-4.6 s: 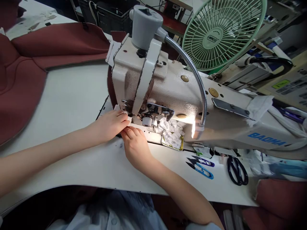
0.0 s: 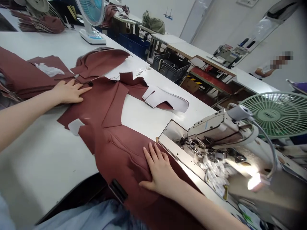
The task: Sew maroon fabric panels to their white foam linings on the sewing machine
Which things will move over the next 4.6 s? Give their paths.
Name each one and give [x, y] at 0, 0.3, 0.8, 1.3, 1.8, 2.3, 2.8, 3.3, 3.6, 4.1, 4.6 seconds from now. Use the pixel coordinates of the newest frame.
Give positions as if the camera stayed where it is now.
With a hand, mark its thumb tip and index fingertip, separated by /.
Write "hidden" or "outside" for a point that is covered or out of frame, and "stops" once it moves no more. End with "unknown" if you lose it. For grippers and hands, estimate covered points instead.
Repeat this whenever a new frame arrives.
large maroon fabric assembly with white foam lining: [110, 115] [103, 113] [108, 107] [105, 116] [106, 129] [137, 129] [136, 128] [135, 129] [131, 128] [129, 128] [152, 122]
left hand: [84, 99]/[90, 88] [93, 96]/[94, 90] [115, 129]/[122, 117] [118, 137]/[120, 127] [101, 158]/[115, 140] [159, 151]/[163, 138] [173, 136]/[163, 138] [164, 134]/[168, 119] [158, 141]/[168, 144] [152, 147]/[159, 148] [176, 144]/[180, 146]
right hand: [140, 184]/[143, 149] [140, 172]/[133, 145] [142, 176]/[140, 149] [136, 195]/[128, 172] [155, 107]/[153, 112] [175, 162]/[174, 165] [162, 165]/[160, 159] [161, 166]/[156, 151] [160, 163]/[153, 155] [154, 165]/[156, 154] [181, 159]/[176, 150]

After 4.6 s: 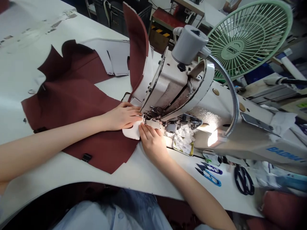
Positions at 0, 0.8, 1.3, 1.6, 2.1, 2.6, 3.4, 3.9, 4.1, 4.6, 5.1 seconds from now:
large maroon fabric assembly with white foam lining: [84, 105] [88, 101] [89, 99] [88, 104] [91, 103] [95, 95] [97, 91] [98, 90] [98, 89] stops
left hand: [134, 120]/[141, 121] [136, 118]/[141, 119] [133, 121]/[141, 121] [132, 134]/[142, 126] [143, 129]/[145, 128] [139, 126]/[144, 126] [137, 119]/[142, 122] [139, 119]/[142, 121] [139, 121]/[143, 123] [142, 120]/[142, 122] [140, 117]/[141, 120]
right hand: [143, 135]/[138, 127] [143, 135]/[139, 126] [144, 134]/[140, 126] [141, 137]/[140, 134] [138, 137]/[136, 133] [138, 136]/[135, 131] [139, 139]/[135, 133] [139, 138]/[136, 130] stops

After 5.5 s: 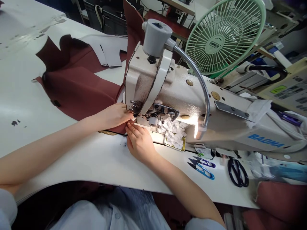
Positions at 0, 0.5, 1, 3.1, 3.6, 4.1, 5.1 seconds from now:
large maroon fabric assembly with white foam lining: [85, 85] [86, 86] [86, 81] [18, 170] outside outside outside
right hand: [128, 135]/[125, 127] [130, 132]/[125, 125] [129, 132]/[127, 123] [73, 152]/[89, 122] outside unknown

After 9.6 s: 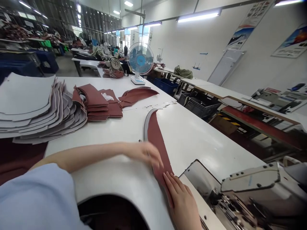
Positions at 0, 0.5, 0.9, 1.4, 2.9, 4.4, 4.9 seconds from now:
curved maroon fabric panel: [158, 148] [169, 152] [169, 153] [184, 151] [203, 165] [201, 162] [201, 160]
rectangular maroon panel with white backing: [91, 95] [93, 94] [97, 94] [171, 160] [182, 164] [179, 162] [180, 161]
left hand: [153, 163]/[157, 158] [101, 105]/[102, 100] [106, 95]/[103, 98] [191, 183]/[190, 188] [196, 215]/[209, 222] [194, 211]/[207, 217] [198, 212]/[211, 213]
right hand: [174, 193]/[165, 172] [171, 194]/[161, 174] [176, 200]/[162, 176] [181, 216]/[172, 193] outside/[191, 221] outside/[191, 221] outside/[200, 222]

